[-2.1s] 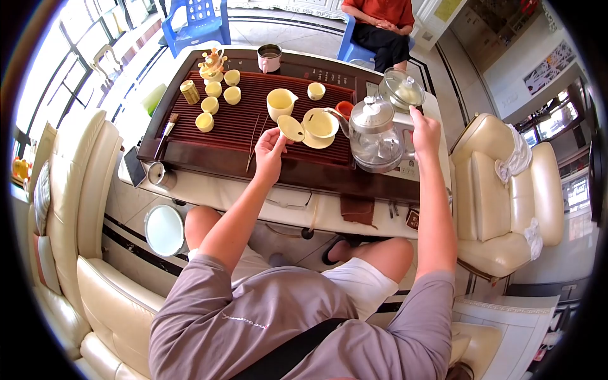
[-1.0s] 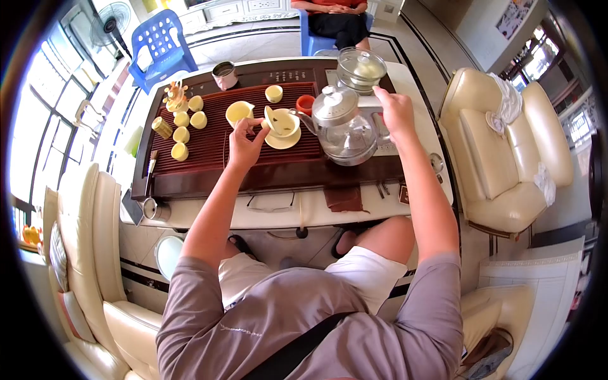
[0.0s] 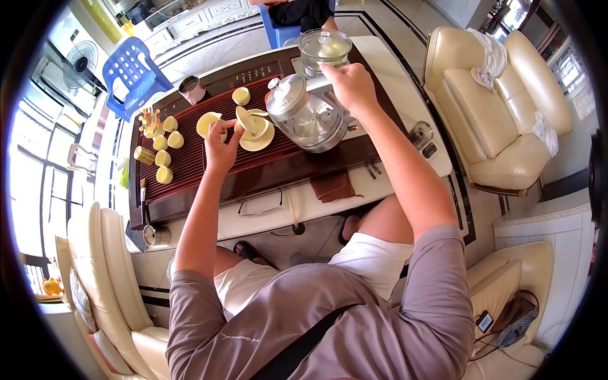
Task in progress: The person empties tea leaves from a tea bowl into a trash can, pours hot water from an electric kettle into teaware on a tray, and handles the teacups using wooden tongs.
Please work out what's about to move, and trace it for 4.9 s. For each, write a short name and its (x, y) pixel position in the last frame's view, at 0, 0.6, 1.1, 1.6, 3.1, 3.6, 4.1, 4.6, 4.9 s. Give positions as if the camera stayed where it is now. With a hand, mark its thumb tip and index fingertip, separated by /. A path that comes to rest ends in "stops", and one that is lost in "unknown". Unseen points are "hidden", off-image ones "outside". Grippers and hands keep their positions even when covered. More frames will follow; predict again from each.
glass electric kettle: (307, 115) (308, 115) (309, 114) (308, 111) (308, 115) (313, 111) (337, 107) (355, 103) (365, 99)
yellow tea bowl lid: (246, 120) (245, 117) (246, 118) (246, 115) (244, 112) (231, 107) (238, 107) (239, 111) (242, 115)
left hand: (242, 129)/(236, 124) (240, 128)/(233, 121) (240, 122)/(235, 120) (238, 119)/(238, 119) (239, 122)/(234, 115) (226, 114)/(225, 114) (232, 114)/(228, 118) stops
right hand: (323, 66)/(341, 90) (325, 68)/(336, 91) (326, 67)/(342, 92) (325, 65)/(338, 88) (327, 67)/(336, 88) (344, 69)/(349, 93) (382, 76)/(381, 99) (401, 80)/(397, 97) (411, 81)/(405, 93)

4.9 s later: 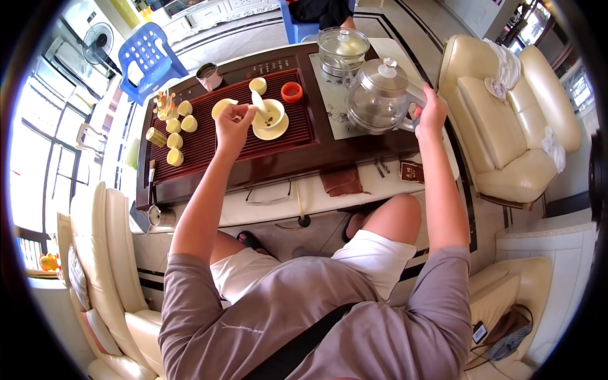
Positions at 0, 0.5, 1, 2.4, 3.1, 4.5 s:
glass electric kettle: (380, 98) (386, 97) (385, 99) (401, 109) (387, 106) (387, 106)
yellow tea bowl lid: (258, 104) (243, 106) (240, 113) (238, 122) (239, 133) (239, 133)
yellow tea bowl: (269, 115) (269, 115) (269, 115) (269, 115) (269, 115) (307, 112)
left hand: (249, 106)/(245, 108) (236, 114)/(236, 113) (232, 121)/(233, 121) (231, 131)/(235, 130) (230, 141)/(235, 138) (231, 141)/(236, 136)
right hand: (425, 83)/(419, 94) (431, 86)/(423, 90) (429, 90)/(423, 93) (440, 105)/(432, 109) (273, 132)/(282, 94) (299, 126)/(309, 84)

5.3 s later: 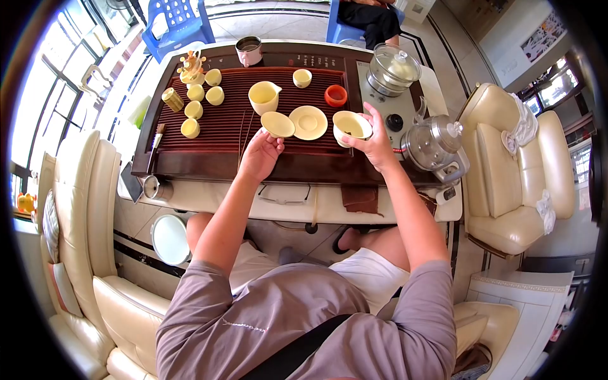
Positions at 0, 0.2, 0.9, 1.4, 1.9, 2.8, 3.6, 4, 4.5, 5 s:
yellow tea bowl lid: (277, 124) (277, 124) (277, 124) (278, 124) (278, 124) (275, 124) (276, 125) (280, 125) (313, 123) (315, 132)
yellow tea bowl: (351, 127) (350, 125) (354, 122) (354, 132) (345, 128) (343, 114) (340, 127) (342, 125) (331, 139) (321, 135)
right hand: (343, 139)/(365, 106) (343, 138)/(365, 104) (342, 133)/(374, 103) (347, 145)/(365, 106) (352, 144)/(340, 102) (352, 123)/(326, 103) (352, 139)/(333, 104) (335, 142)/(352, 98) (319, 156)/(348, 115) (305, 152)/(335, 105)

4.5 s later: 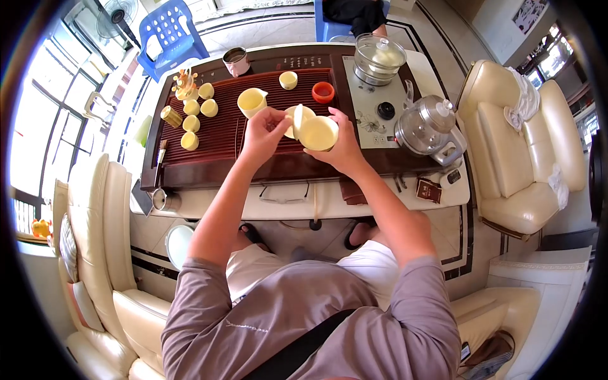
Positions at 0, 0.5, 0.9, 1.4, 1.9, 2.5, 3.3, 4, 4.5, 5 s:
glass electric kettle: (427, 127) (427, 127) (427, 127) (427, 127) (426, 128) (414, 126) (371, 132) (361, 121) (361, 119) (371, 121)
yellow tea bowl lid: (298, 121) (301, 129) (261, 136) stops
yellow tea bowl: (318, 134) (307, 132) (264, 138) stops
left hand: (288, 118)/(287, 118) (301, 129)/(301, 119) (261, 137)/(260, 126) (261, 136)/(260, 123) (264, 141)/(253, 119) (257, 139)/(247, 119) (254, 138)/(244, 120) stops
right hand: (309, 152)/(332, 108) (294, 150)/(317, 101) (258, 153)/(272, 111) (266, 155)/(280, 111) (468, 131)/(462, 136) (454, 124)/(446, 129) (399, 100)/(404, 126) (384, 85)/(389, 107) (387, 81)/(395, 108) (399, 85)/(400, 106)

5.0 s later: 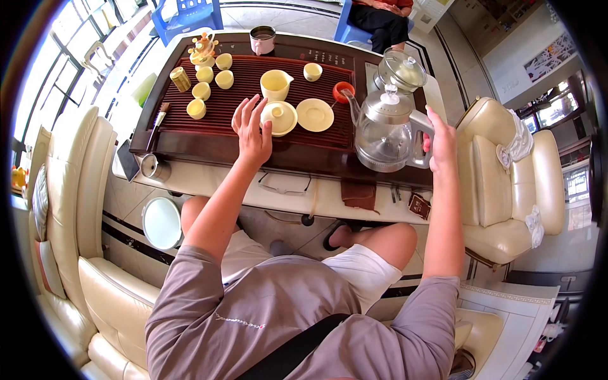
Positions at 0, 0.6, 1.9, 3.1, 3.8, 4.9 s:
glass electric kettle: (388, 131) (375, 95) (393, 107) (375, 91) (407, 121) (409, 137)
small yellow teacup: (196, 108) (196, 108) (196, 108) (196, 108) (196, 108) (213, 91)
right hand: (429, 107)/(423, 125) (410, 64)/(406, 79) (432, 81)/(426, 96) (412, 65)/(408, 78) (453, 118)/(443, 125) (454, 137)/(446, 147)

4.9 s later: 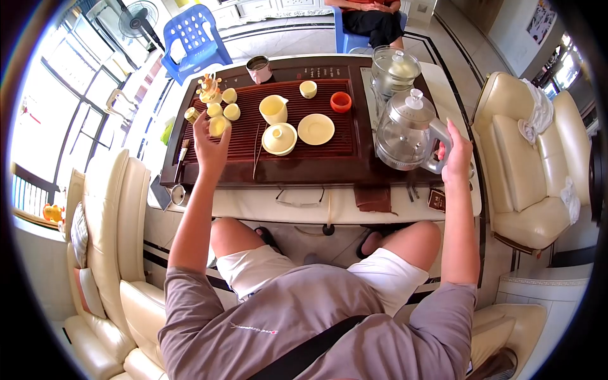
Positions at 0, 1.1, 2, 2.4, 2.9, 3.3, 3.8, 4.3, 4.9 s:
glass electric kettle: (407, 132) (375, 101) (330, 85) (322, 84) (320, 82) (319, 82) (318, 83) (319, 83) (323, 83)
yellow tea pitcher: (274, 109) (274, 109) (273, 110) (275, 111) (249, 105) (238, 127) stops
small yellow teacup: (218, 125) (280, 92) stops
left hand: (227, 127)/(203, 112) (281, 99)/(281, 80) (279, 115)/(263, 87) (279, 122)/(261, 94) (256, 110)/(231, 87) (242, 133)/(222, 112) (240, 129)/(222, 111) (234, 113)/(231, 99) (238, 109)/(236, 91)
right hand: (449, 120)/(444, 133) (419, 77)/(416, 96) (354, 49)/(359, 64) (338, 43)/(345, 64) (333, 42)/(340, 63) (334, 42)/(341, 62) (335, 43)/(342, 62) (336, 44)/(345, 67) (343, 44)/(351, 68)

